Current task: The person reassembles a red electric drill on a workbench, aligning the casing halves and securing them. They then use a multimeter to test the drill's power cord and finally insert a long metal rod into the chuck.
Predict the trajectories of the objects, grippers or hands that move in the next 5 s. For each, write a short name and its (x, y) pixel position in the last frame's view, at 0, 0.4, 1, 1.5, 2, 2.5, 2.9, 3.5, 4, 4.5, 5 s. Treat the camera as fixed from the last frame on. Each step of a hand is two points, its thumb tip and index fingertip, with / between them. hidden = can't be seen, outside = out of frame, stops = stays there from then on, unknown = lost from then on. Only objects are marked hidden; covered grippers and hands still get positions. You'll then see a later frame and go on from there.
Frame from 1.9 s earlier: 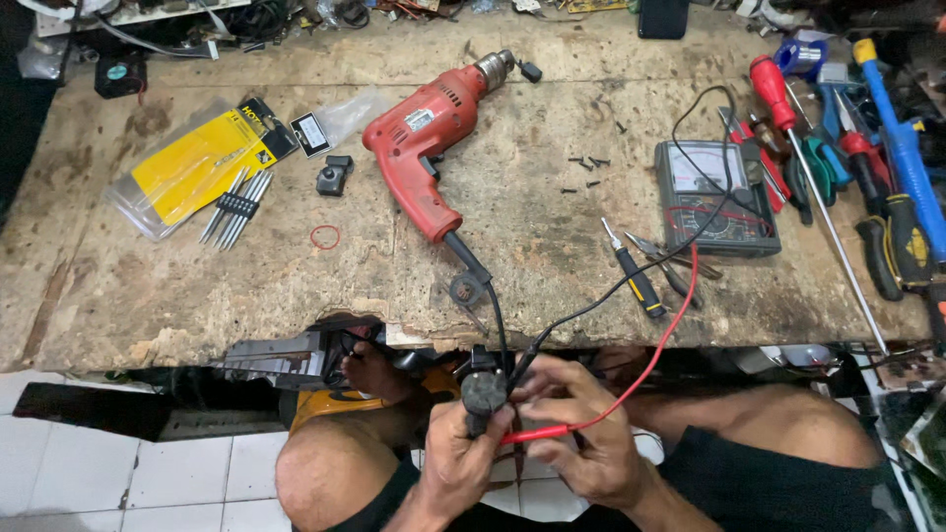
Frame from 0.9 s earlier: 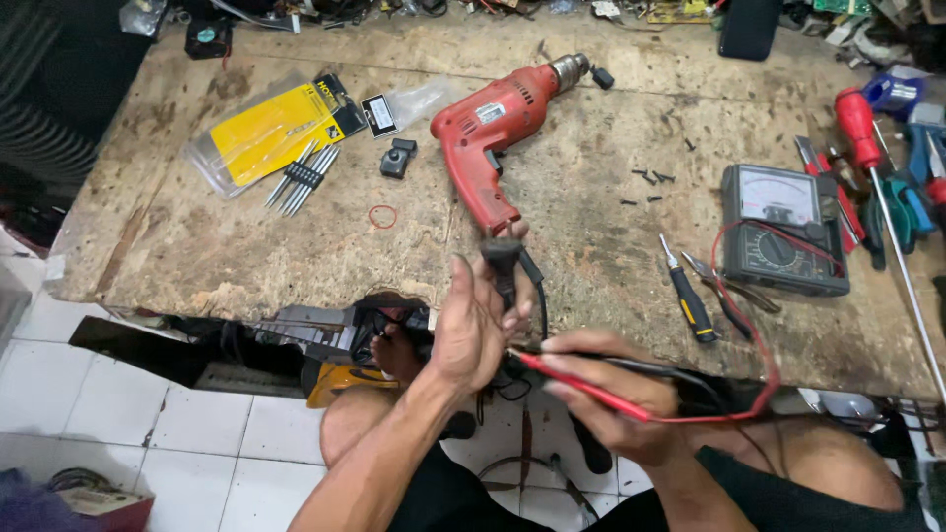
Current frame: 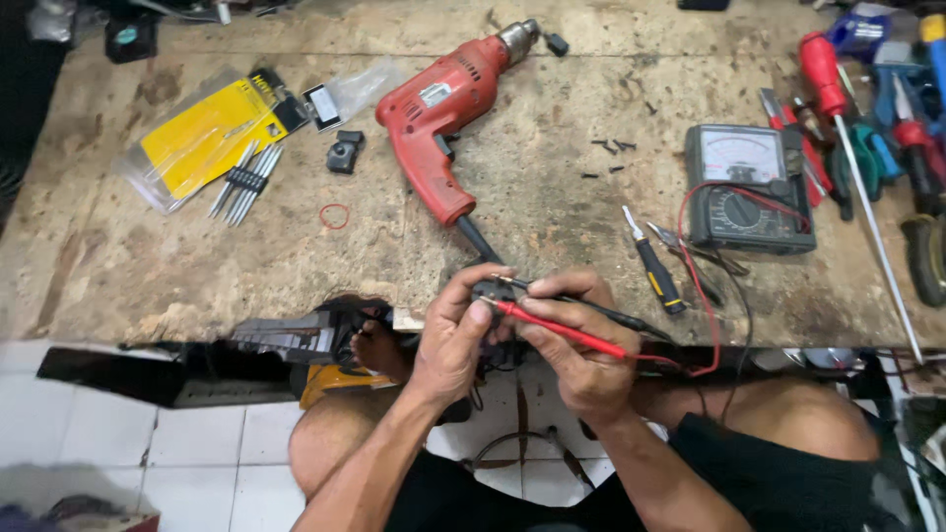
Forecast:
black power plug with cord: (492, 294) (476, 301) (439, 310) (439, 313) (449, 315) (454, 311) (456, 314) (461, 315) stops
red multimeter probe: (562, 330) (543, 339) (507, 353) (498, 356) (510, 359) (517, 356) (518, 358) (526, 359) stops
black multimeter probe: (588, 307) (569, 307) (520, 320) (520, 324) (532, 334) (535, 329) (538, 333) (543, 334) stops
left hand: (483, 304)/(504, 271) (466, 307)/(480, 280) (433, 318)/(451, 287) (428, 325)/(445, 295) (440, 324)/(459, 296) (447, 318)/(467, 293) (445, 322)/(468, 296) (457, 320)/(476, 296) stops
right hand: (526, 327)/(529, 305) (512, 347)/(511, 315) (427, 205)/(454, 155) (410, 198)/(456, 156) (423, 199)/(457, 169) (412, 207)/(462, 161) (419, 204)/(454, 174) (416, 206)/(463, 164) (421, 205)/(457, 175) (414, 206)/(464, 163) (416, 202)/(458, 172)

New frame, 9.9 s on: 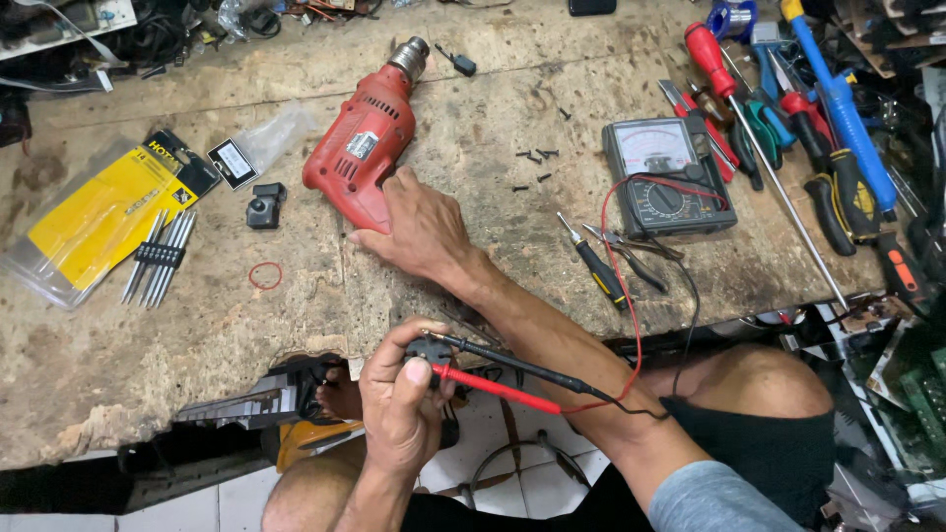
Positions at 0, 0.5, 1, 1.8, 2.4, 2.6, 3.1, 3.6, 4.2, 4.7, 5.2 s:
red electric drill: (359, 154) (349, 166) (349, 166) (373, 151) (370, 155) (370, 156) (358, 166) (358, 166) (358, 166) (377, 157) (380, 160)
black power plug with cord: (427, 353) (399, 325) (268, 256) hidden hidden (313, 132) (273, 187) stops
red multimeter probe: (497, 389) (464, 359) (578, 451) hidden hidden hidden hidden hidden hidden hidden hidden
black multimeter probe: (513, 361) (474, 331) (591, 428) hidden hidden hidden hidden hidden hidden hidden hidden
long red-handled screwdriver: (755, 148) (755, 148) (755, 148) (755, 148) (755, 148) (755, 148) (755, 148) (755, 148) (765, 132) (622, 147) (463, 176)
small black screw: hidden hidden hidden hidden hidden (543, 172) (535, 173) (497, 231) hidden hidden hidden
left hand: (420, 363)/(441, 331) (381, 340)/(398, 309) (248, 236)/(276, 220) (400, 175)/(353, 115) (402, 176)/(352, 117) (373, 147)/(340, 115) (348, 172)/(349, 150) (490, 231)/(487, 219) (374, 198)/(379, 194) (362, 126)/(352, 97) (343, 136)/(334, 119)
right hand: (351, 239)/(389, 200) (373, 269)/(382, 176) (570, 426)/(557, 430) (573, 275)/(574, 238) (571, 182)/(565, 179) (551, 174)/(556, 172) (530, 179)/(535, 169) (496, 229)/(494, 222) (794, 191)/(814, 192) (654, 215)/(644, 186) (526, 228)/(497, 199)

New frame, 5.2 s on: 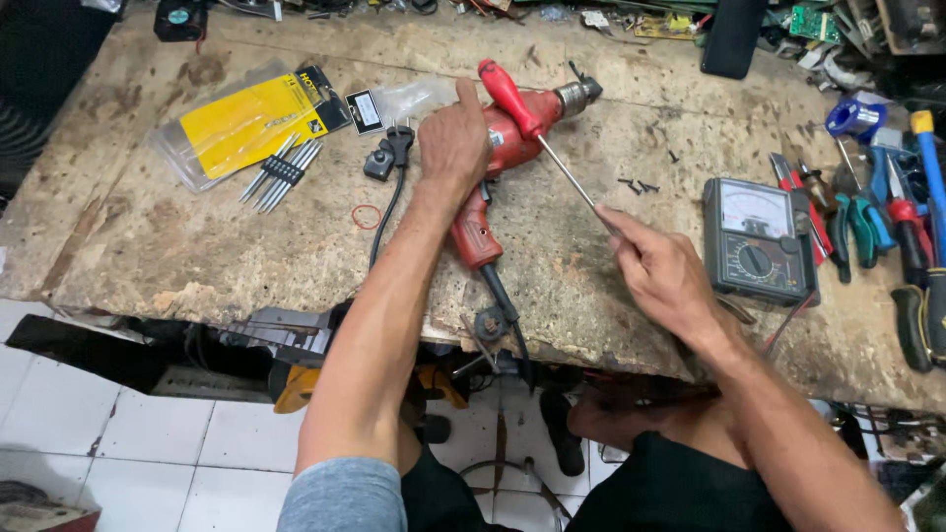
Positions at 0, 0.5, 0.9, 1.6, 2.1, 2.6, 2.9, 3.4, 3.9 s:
red electric drill: (494, 148) (488, 147) (474, 156) (474, 156) (474, 156) (474, 156) (474, 156) (468, 159) (466, 159)
long red-handled screwdriver: (573, 182) (624, 155) (779, 137) (762, 144) (765, 145) (737, 120) (689, 97) (532, 97) (525, 98)
small black screw: hidden hidden hidden (516, 243) (517, 244) (509, 240) (490, 227) hidden hidden
left hand: (470, 117)/(467, 100) (467, 104)/(469, 106) (521, 226)/(520, 217) (527, 250)/(522, 238) (527, 249)/(519, 239) (521, 246)/(510, 238) (501, 231)/(492, 225) (482, 225)/(481, 221) (479, 226)/(482, 215)
right hand: (621, 245)/(601, 210) (645, 226)/(642, 190) (721, 150)/(722, 143) (653, 175)/(665, 165) (646, 175)/(658, 167) (604, 179)/(610, 167) (562, 165)/(570, 154) (481, 149)/(486, 144) (466, 166)/(478, 161)

